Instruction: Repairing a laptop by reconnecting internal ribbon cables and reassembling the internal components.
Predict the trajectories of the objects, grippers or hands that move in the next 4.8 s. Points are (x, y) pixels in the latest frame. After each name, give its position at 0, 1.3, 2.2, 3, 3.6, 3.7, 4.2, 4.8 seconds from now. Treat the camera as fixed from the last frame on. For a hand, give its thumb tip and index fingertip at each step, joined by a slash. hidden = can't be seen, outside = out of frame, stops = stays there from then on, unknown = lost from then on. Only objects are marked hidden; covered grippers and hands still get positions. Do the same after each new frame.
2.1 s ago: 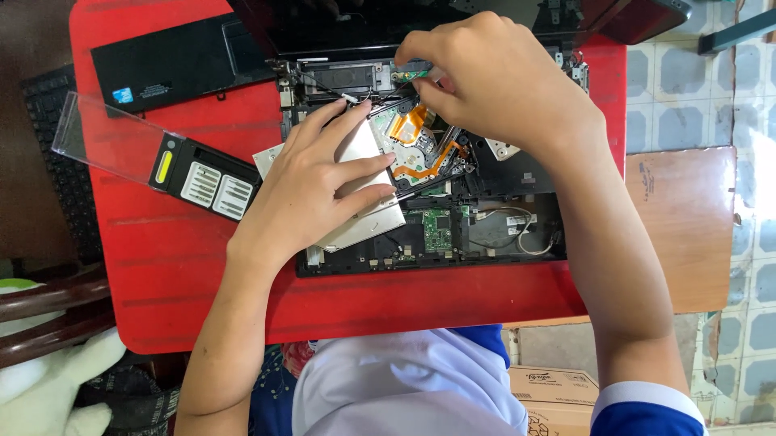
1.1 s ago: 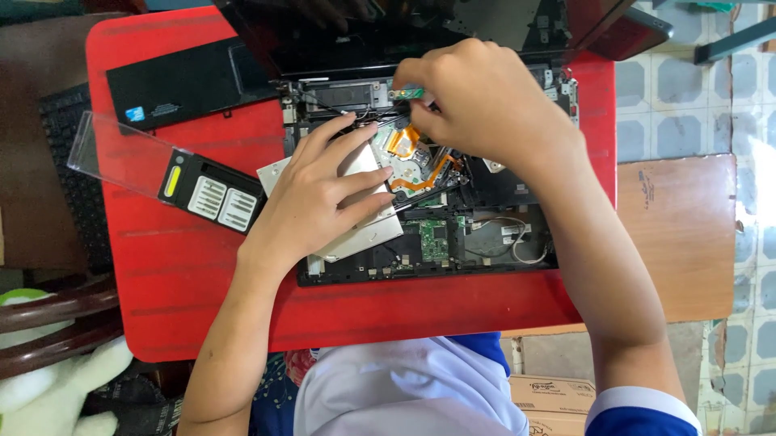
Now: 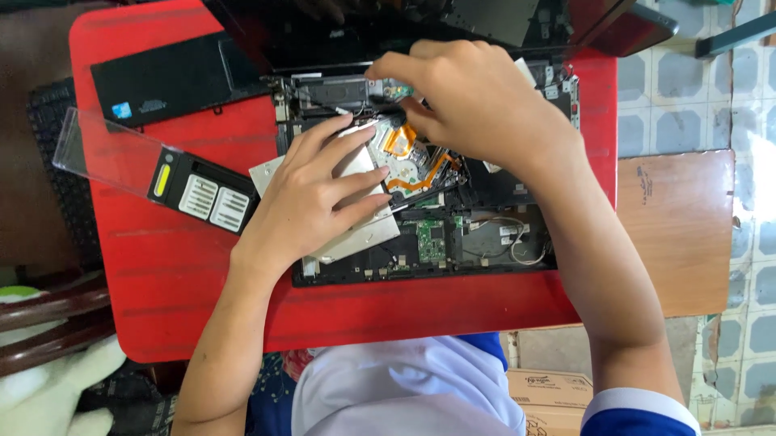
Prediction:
right hand: (418, 98)/(383, 74) (424, 106)/(399, 93) (412, 93)/(418, 91) (408, 99)/(413, 88) (427, 107)/(403, 88) (421, 100)/(411, 87) (432, 106)/(403, 79) (441, 95)/(421, 70)

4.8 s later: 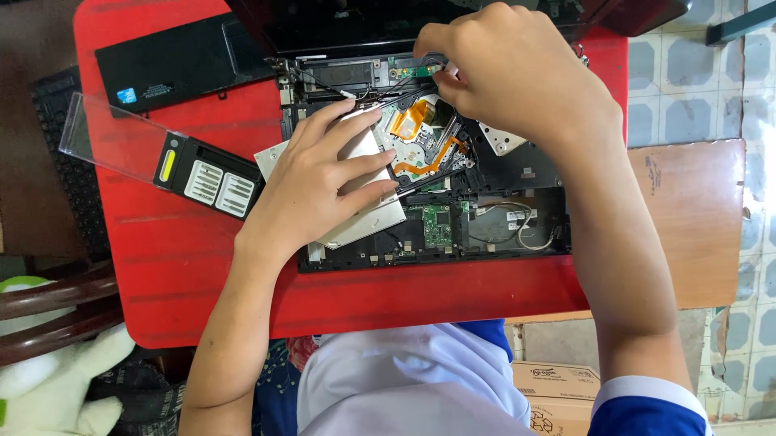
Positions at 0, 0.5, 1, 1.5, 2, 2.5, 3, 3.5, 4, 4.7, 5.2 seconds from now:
optical drive assembly with silver casing and orange ribbon cable: (375, 160) (377, 160) (377, 161) (378, 159) (380, 160) (383, 160) (381, 158) (386, 153) (382, 145) (381, 149) (377, 149)
silver precision screwdriver: hidden hidden hidden hidden hidden (663, 105) (665, 84) (668, 49) (504, 109) (504, 108) (497, 119)
left hand: (392, 186)/(391, 158) (391, 184)/(390, 158) (391, 185)/(390, 159) (392, 185)/(392, 159) (391, 181)/(396, 155) (390, 176)/(396, 156) (390, 172)/(395, 154) (410, 189)/(409, 149) (424, 200)/(424, 148) (423, 200)/(425, 159) (423, 203)/(423, 153)
right hand: (448, 76)/(427, 51) (424, 64)/(441, 62) (452, 79)/(424, 50) (442, 103)/(397, 107) (775, 9)/(769, 13) (691, 21)/outside (766, 12)/(734, 66) outside/(673, 9) (470, 112)/(497, 112) (472, 114)/(490, 103) (479, 108)/(472, 92)

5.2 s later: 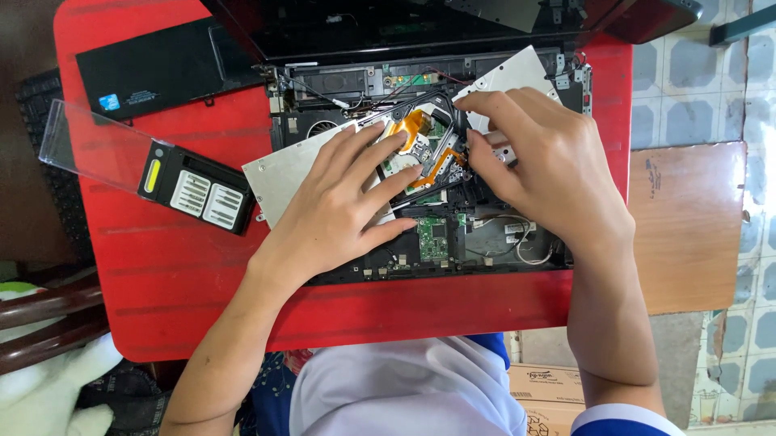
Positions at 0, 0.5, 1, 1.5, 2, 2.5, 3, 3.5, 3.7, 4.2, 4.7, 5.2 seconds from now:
silver precision screwdriver: (493, 138) hidden hidden hidden (464, 155) (462, 155) (459, 156) (464, 152) (465, 158) hidden hidden hidden
left hand: (416, 220)/(417, 169) (416, 220)/(415, 173) (412, 217)/(411, 171) (407, 209)/(406, 164) stops
right hand: (475, 126)/(468, 109) (466, 126)/(459, 108) (468, 129)/(457, 113) (462, 135)/(452, 115) (445, 145)/(438, 129) (443, 144)/(440, 131) (445, 150)/(431, 126) (445, 147)/(430, 125) (443, 148)/(431, 130) (444, 154)/(426, 135) (438, 155)/(427, 134) (433, 159)/(423, 138)

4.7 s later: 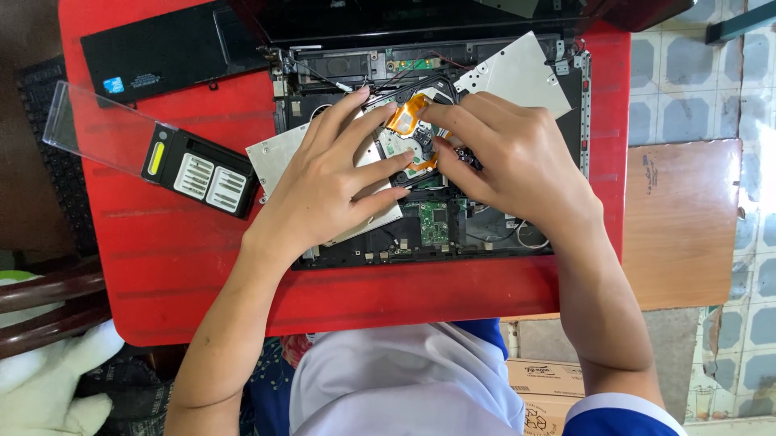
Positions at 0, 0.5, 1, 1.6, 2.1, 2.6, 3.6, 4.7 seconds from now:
left hand: (406, 189)/(409, 159) (406, 188)/(409, 160) (405, 188)/(411, 160) (406, 189)/(408, 159) (407, 188)/(413, 160) (407, 188)/(408, 162) (392, 178)/(392, 159) (392, 178)/(381, 172)
right hand: (439, 132)/(428, 112) (434, 136)/(425, 115) (430, 141)/(437, 137) (430, 141)/(421, 118) (419, 150)/(418, 129) (430, 158)/(410, 131) (422, 158)/(412, 138) (408, 169)/(386, 153)

